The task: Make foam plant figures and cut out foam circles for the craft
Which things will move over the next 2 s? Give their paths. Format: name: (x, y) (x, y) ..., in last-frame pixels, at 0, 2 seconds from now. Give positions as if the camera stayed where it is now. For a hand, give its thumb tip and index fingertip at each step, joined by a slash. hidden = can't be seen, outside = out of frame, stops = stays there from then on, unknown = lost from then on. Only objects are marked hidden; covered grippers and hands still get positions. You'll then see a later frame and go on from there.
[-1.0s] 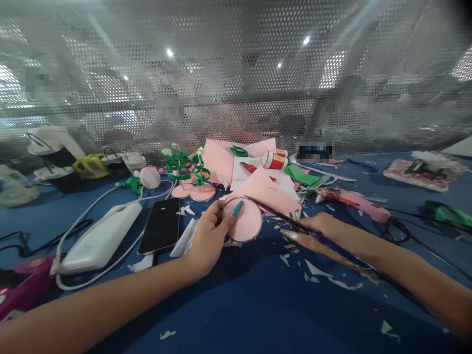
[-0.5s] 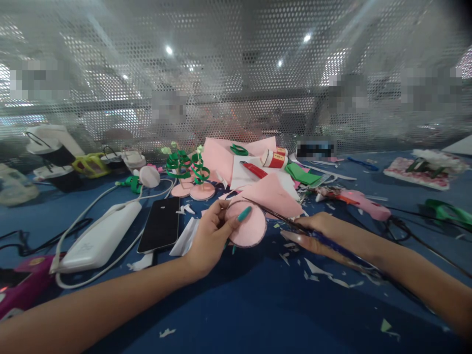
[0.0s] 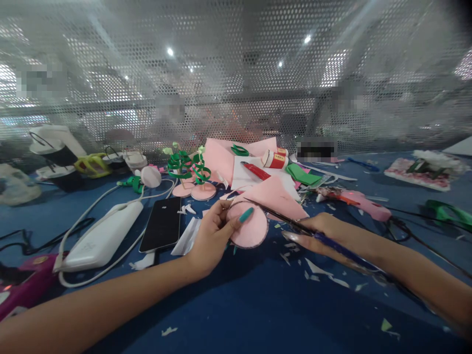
left hand: (247, 214)/(237, 209) (253, 217)/(247, 213)
right hand: (290, 242)/(310, 250) (292, 232)/(302, 246)

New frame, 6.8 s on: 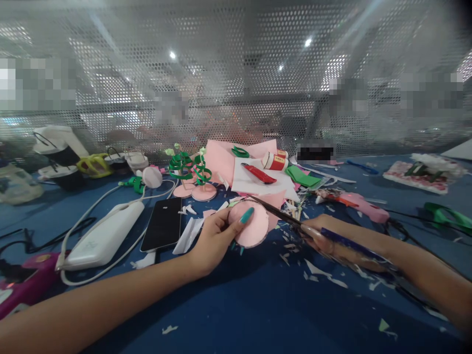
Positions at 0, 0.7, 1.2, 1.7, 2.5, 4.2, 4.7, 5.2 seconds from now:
pink foam circle: (249, 223) (249, 224) (248, 221) (246, 224) (247, 224) (247, 227) (246, 219) (243, 216)
blue-handled scissors: (311, 230) (310, 230) (308, 229) (306, 230) (303, 230) (303, 232) (303, 212) (297, 213)
left hand: (253, 216)/(246, 224) (251, 216)/(249, 220) (247, 215)/(245, 214) (245, 214)/(239, 223) (246, 215)/(237, 226) (246, 215)/(241, 222) (247, 214)/(238, 204) (247, 214)/(235, 205)

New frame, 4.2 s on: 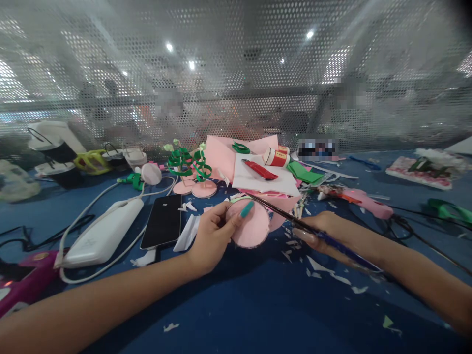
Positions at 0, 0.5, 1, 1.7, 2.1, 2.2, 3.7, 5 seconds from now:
pink foam circle: (249, 223) (247, 215) (244, 213) (249, 211) (251, 214) (251, 214) (253, 216) hidden
blue-handled scissors: (306, 228) (305, 208) (301, 210) (294, 215) (296, 216) (297, 219) (300, 218) (293, 218)
left hand: (248, 211)/(242, 219) (249, 210)/(239, 201) (249, 210)/(236, 201) (256, 214)/(248, 213) (256, 216)/(248, 215) (255, 216)/(247, 216) (259, 220)/(252, 219) unknown
right hand: (294, 240)/(310, 246) (293, 211)/(306, 219) (291, 218)/(303, 221) (291, 225)/(300, 222) (291, 226)/(299, 223) (291, 227)/(299, 223) (293, 227)/(305, 225) (286, 228)/(300, 226)

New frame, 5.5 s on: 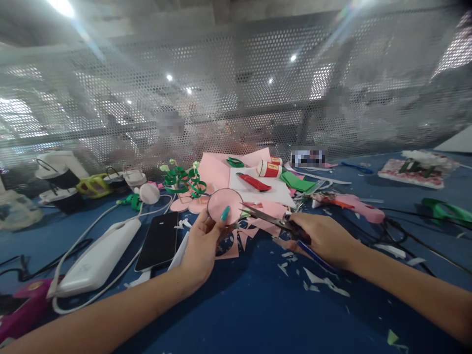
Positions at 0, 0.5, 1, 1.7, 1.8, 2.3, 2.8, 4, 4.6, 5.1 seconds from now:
pink foam circle: (225, 207) (233, 217) (233, 218) (245, 230) (246, 231) (247, 233) (248, 234) (249, 235) (251, 236) (252, 237)
blue-handled scissors: (289, 228) (288, 226) (288, 226) (293, 222) (293, 222) (293, 225) (295, 226) (297, 226) stops
left hand: (230, 214)/(226, 203) (232, 216)/(234, 212) (235, 218)/(233, 214) (246, 229)/(244, 228) (246, 229)/(245, 228) (248, 232)/(247, 229) (251, 233)/(248, 234) (250, 234)/(248, 233) (252, 235)/(251, 232) (250, 237)/(252, 236)
right hand: (283, 239)/(295, 235) (285, 236)/(296, 234) (284, 236)/(297, 235) (292, 236)/(306, 226) (292, 236)/(305, 227) (293, 238)/(307, 230) (292, 239)/(306, 230) (297, 239)/(314, 234) (300, 240)/(317, 233) (300, 240)/(319, 234)

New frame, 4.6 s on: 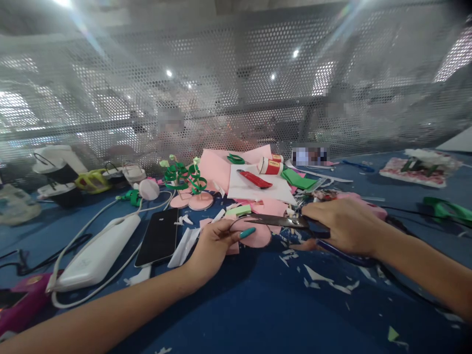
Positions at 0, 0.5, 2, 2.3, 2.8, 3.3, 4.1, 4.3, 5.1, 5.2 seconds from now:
pink foam circle: (252, 233) (253, 234) (254, 235) (253, 233) (250, 230) (245, 227) (244, 224) (245, 225) (242, 216) (246, 220)
blue-handled scissors: (299, 224) (301, 225) (302, 229) (301, 223) (303, 214) (299, 223) (297, 220) stops
left hand: (253, 231)/(252, 228) (251, 234)/(253, 233) (250, 234)/(254, 234) (251, 233)/(250, 235) (251, 228)/(247, 229) (245, 221)/(242, 215) (245, 224)/(236, 205) (246, 225)/(239, 216) (240, 219)/(235, 212) (244, 223)/(236, 212)
right hand: (302, 237)/(318, 230) (301, 238)/(321, 231) (302, 246)/(320, 237) (301, 236)/(322, 231) (297, 224)/(318, 223) (291, 231)/(309, 230) (289, 229)/(307, 233) stops

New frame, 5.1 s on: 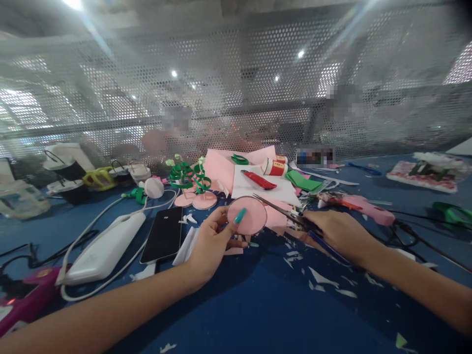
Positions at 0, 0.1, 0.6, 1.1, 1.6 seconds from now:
pink foam circle: (247, 215) (251, 220) (253, 227) stops
left hand: (245, 219)/(239, 211) (249, 223)/(241, 211) (257, 233)/(248, 221) (254, 229)/(245, 229) (253, 227)/(246, 224)

